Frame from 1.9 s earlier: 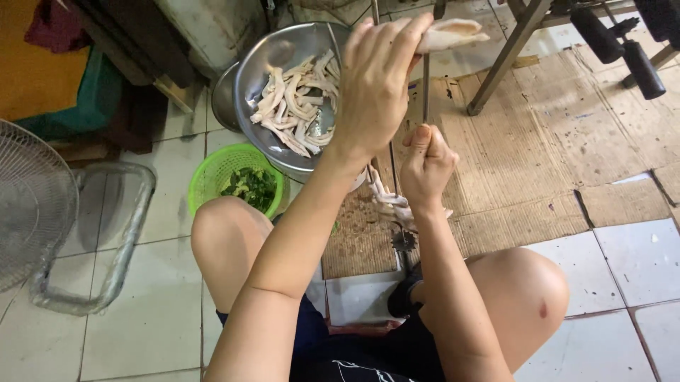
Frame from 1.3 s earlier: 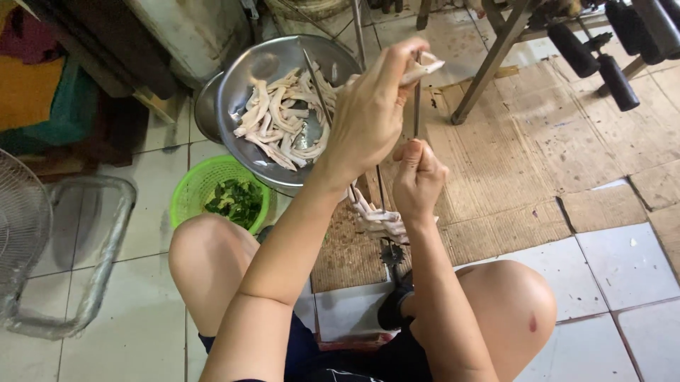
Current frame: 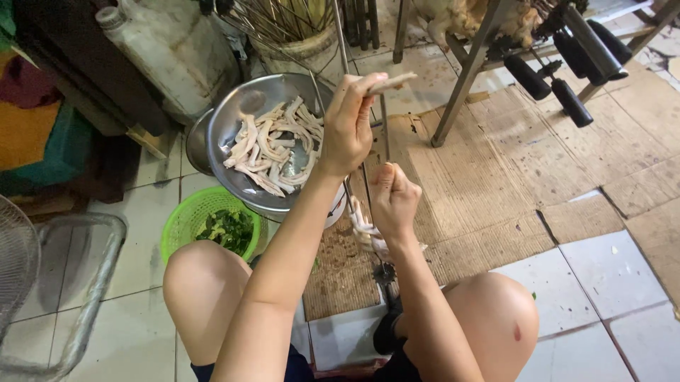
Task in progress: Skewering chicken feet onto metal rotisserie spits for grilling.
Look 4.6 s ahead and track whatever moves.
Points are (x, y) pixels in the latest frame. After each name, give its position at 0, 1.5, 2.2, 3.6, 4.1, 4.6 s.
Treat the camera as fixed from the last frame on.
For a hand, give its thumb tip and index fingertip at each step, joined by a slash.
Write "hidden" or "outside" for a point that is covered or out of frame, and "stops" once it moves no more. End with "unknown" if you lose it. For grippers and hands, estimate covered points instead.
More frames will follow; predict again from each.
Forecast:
three-pronged metal rotisserie spit: (363, 164) (378, 175) (381, 159) (327, 141) (326, 143) (317, 146)
raw chicken foot: (385, 84) (394, 241) (391, 232) hidden hidden hidden
left hand: (372, 92)/(381, 76) (422, 218)/(423, 203) (286, 127)/(287, 129) outside/(280, 4) unknown
right hand: (385, 163)/(376, 179) (370, 131)/(383, 107) (381, 115)/(364, 111) (315, 111)/(304, 114) (314, 105)/(304, 112) (300, 107)/(296, 108)

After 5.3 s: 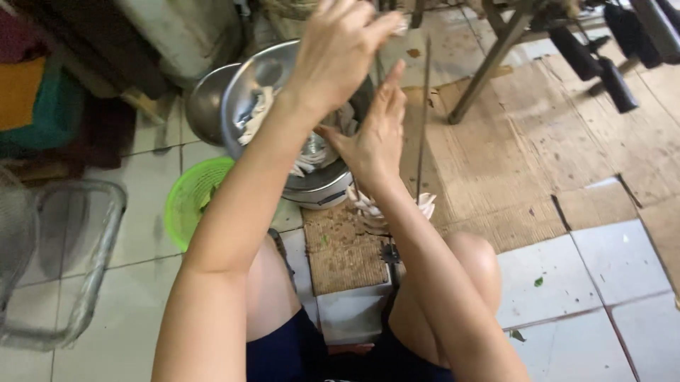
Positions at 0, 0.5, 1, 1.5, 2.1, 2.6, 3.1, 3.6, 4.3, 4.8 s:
three-pronged metal rotisserie spit: (382, 143) (380, 138) (379, 127) (380, 140) (373, 131) (402, 137) (428, 142) (434, 127) (404, 138) (338, 121)
raw chicken foot: (389, 27) (369, 23) (356, 34) (360, 35) (357, 44) (383, 109) (388, 206) (399, 179) (383, 211) (356, 212)
raw chicken foot: hidden hidden hidden hidden hidden hidden hidden hidden (325, 81) (293, 34)
left hand: (376, 32)/(392, 17) (356, 29)/(375, 9) (318, 52)/(338, 29) (338, 69)/(343, 30) (351, 91)/(354, 67) (361, 127)/(392, 104) (376, 204)/(398, 198) (300, 130)/(301, 128) (317, 84)/(318, 78) outside
right hand: (320, 120)/(396, 60) (344, 139)/(393, 75) (341, 143)/(389, 78) (346, 132)/(392, 74) (343, 130)/(384, 77) (422, 85)/(442, 57) (450, 74)/(435, 86) (455, 46)/(460, 51) (395, 65)/(382, 76) (321, 92)/(313, 100)

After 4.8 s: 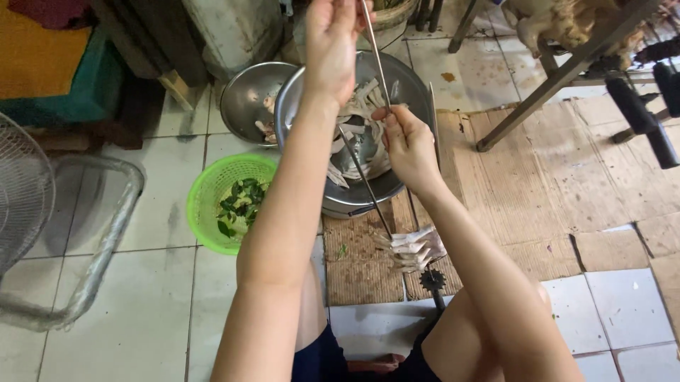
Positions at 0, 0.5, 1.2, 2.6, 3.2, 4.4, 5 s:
three-pronged metal rotisserie spit: (397, 146) (385, 168) (385, 157) (385, 145) (394, 165) (405, 153) (441, 177)
raw chicken foot: (360, 52) outside outside outside (421, 39) (451, 56) (500, 134)
left hand: outside (337, 1)/outside outside outside (405, 51)/(397, 48) (438, 48)/(422, 62) (491, 114)/(483, 110)
right hand: (387, 115)/(376, 121) (373, 129)/(358, 112) (375, 120)/(368, 107) (381, 101)/(379, 101) (418, 125)/(436, 111) (430, 128)/(427, 147) (470, 143)/(465, 146)

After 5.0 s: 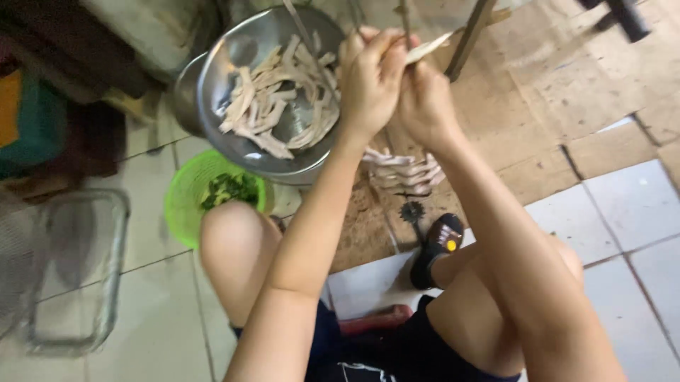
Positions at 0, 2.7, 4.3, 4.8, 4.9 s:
three-pronged metal rotisserie spit: (382, 117) (350, 92) (356, 84) (360, 75) (357, 73)
right hand: (399, 70)/(397, 76) (329, 54)/(323, 70) (333, 44)/(327, 58) (337, 35)/(328, 51) (336, 40)/(327, 52)

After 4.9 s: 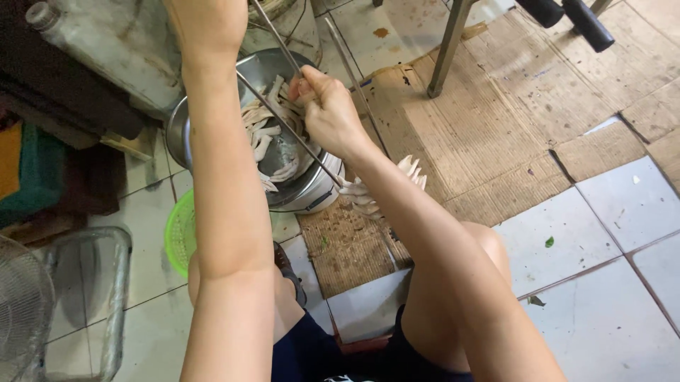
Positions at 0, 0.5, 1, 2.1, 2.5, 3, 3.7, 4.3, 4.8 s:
three-pronged metal rotisserie spit: (327, 111) (315, 117) (299, 119) (356, 131) (367, 121) (372, 122) (363, 120) (364, 121) (357, 126)
raw chicken foot: hidden outside outside (335, 59) (344, 64) (353, 63) (315, 65) (313, 57) (303, 73)
right hand: (305, 84)/(298, 95) (290, 87)/(283, 79) (278, 92)/(275, 74) (318, 145)/(342, 90) (335, 145)/(335, 138) (337, 146)/(338, 140) (337, 153)/(335, 145) (334, 147)/(333, 139) (332, 155)/(328, 145)

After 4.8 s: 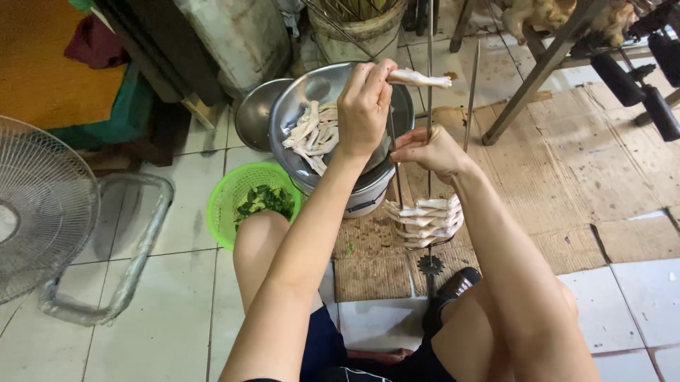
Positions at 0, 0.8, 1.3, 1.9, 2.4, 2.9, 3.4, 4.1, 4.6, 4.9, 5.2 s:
three-pronged metal rotisserie spit: (429, 138) (410, 143) (405, 144) (416, 144) (420, 143) (450, 154) (464, 153) (431, 139) (398, 137) stops
raw chicken foot: (414, 79) (384, 90) (381, 89) (402, 107) (424, 106) (442, 198) (437, 201) (421, 206) (401, 207) stops
left hand: (386, 81)/(391, 61) (360, 98)/(362, 76) (352, 76)/(363, 79) (378, 118)/(380, 118) (422, 106)/(429, 94) (448, 208)/(455, 187) (423, 145)/(427, 143) (333, 55)/(333, 54) outside outside outside
right hand: (399, 157)/(397, 148) (381, 163)/(380, 154) (375, 164)/(374, 155) (390, 159)/(388, 149) (433, 133)/(438, 90) (450, 84)/(427, 102) (485, 88)/(449, 117) (435, 92)/(407, 131) (393, 96)/(373, 130) (388, 97)/(369, 131) (384, 96)/(372, 129)

